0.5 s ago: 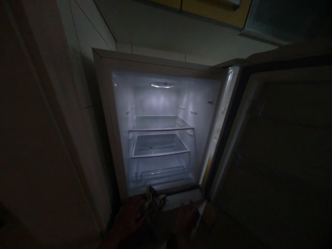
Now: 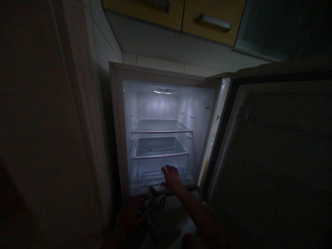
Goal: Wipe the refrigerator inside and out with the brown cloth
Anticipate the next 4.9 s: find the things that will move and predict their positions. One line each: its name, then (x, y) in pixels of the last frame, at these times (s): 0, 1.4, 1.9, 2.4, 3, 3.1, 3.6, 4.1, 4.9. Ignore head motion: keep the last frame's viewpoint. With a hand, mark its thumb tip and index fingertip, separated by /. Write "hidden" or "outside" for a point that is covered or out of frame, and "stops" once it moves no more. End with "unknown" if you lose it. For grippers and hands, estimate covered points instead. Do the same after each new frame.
brown patterned cloth: (153, 205) hidden hidden hidden (151, 202) (152, 202) (151, 199) (160, 177) (155, 176)
clear plastic fridge drawer: (160, 174) (164, 204) (171, 197) (164, 171) (161, 153) (160, 151) stops
right hand: (162, 186)/(162, 169) outside/(190, 215) (199, 246)/(195, 212) (177, 196)/(178, 175) (163, 169)/(164, 156) (163, 163)/(163, 150) (174, 185)/(175, 177) (175, 184)/(176, 177) (174, 185)/(177, 179)

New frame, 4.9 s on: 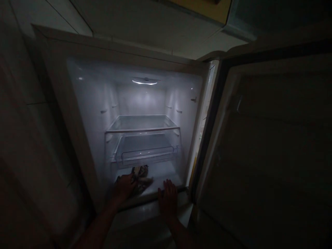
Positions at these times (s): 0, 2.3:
brown patterned cloth: (139, 180) (145, 199)
left hand: (135, 179)/(134, 178) (142, 211)/(135, 194)
right hand: (160, 188)/(163, 181) (156, 226)/(153, 223)

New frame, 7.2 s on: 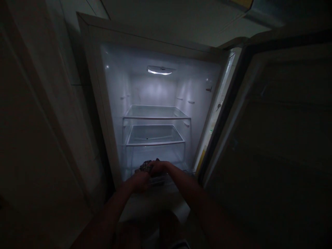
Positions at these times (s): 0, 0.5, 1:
brown patterned cloth: (149, 168) (163, 169) (164, 161)
clear plastic fridge drawer: hidden (154, 169) (152, 187)
right hand: (151, 176)/(147, 174) (167, 179)/(162, 169) (159, 164)/(160, 156)

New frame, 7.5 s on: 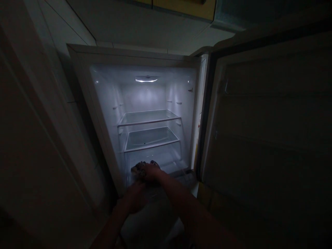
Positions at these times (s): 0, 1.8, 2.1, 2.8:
clear plastic fridge drawer: (156, 178) (156, 171) (154, 170) (156, 183)
left hand: (145, 201)/(150, 185) (150, 192)/(152, 186) (152, 192)/(149, 188) (150, 204)/(151, 201)

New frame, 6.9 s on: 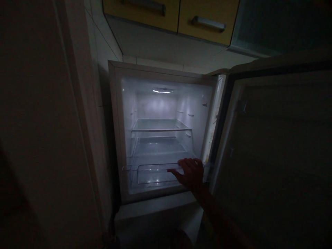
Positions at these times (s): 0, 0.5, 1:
clear plastic fridge drawer: (162, 163) (161, 152) (161, 151)
right hand: (169, 168)/(178, 165) (163, 153)/(169, 153) (167, 170)/(165, 163)

